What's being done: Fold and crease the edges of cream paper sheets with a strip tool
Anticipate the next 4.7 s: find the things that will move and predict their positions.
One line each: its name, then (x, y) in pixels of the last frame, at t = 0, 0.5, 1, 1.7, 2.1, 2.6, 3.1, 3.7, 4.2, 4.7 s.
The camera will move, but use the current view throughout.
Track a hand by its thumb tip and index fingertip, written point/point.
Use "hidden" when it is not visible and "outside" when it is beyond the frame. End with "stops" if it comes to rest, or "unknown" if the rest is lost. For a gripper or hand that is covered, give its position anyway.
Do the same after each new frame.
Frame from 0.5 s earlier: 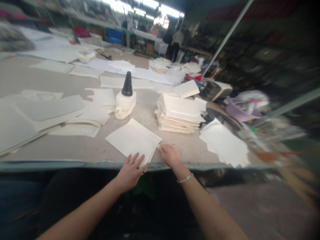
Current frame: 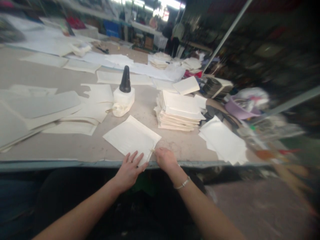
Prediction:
cream paper sheet: (132, 139) (132, 139) (133, 143) (141, 143) (123, 151) (122, 148) stops
cream strip creasing tool: (154, 151) (146, 167) (163, 170) (177, 182) (167, 163) (155, 134) (150, 131) (149, 147) (148, 157) (146, 159)
left hand: (137, 171)/(147, 164) (137, 168)/(142, 165) (118, 158)/(114, 154) (127, 133)/(126, 132) (128, 129)/(132, 127) (138, 147)/(139, 137) (138, 147)/(140, 137) (139, 147)/(140, 137) (137, 146)/(138, 137) (101, 170)/(101, 162)
right hand: (157, 154)/(155, 155) (150, 170)/(148, 172) (163, 170)/(161, 168) (175, 175)/(171, 170) (168, 164)/(165, 163) (155, 136)/(155, 138) (151, 132)/(152, 135) (152, 149)/(152, 150) (149, 158)/(150, 161) (148, 162)/(147, 165)

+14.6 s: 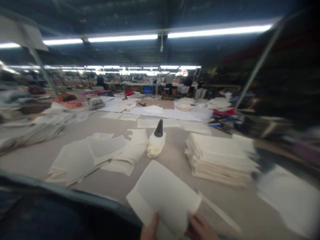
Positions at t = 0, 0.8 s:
cream paper sheet: (164, 199) (169, 193)
left hand: (156, 208)/(156, 202) (164, 210)/(164, 193)
right hand: (187, 213)/(181, 209) (193, 193)/(193, 192)

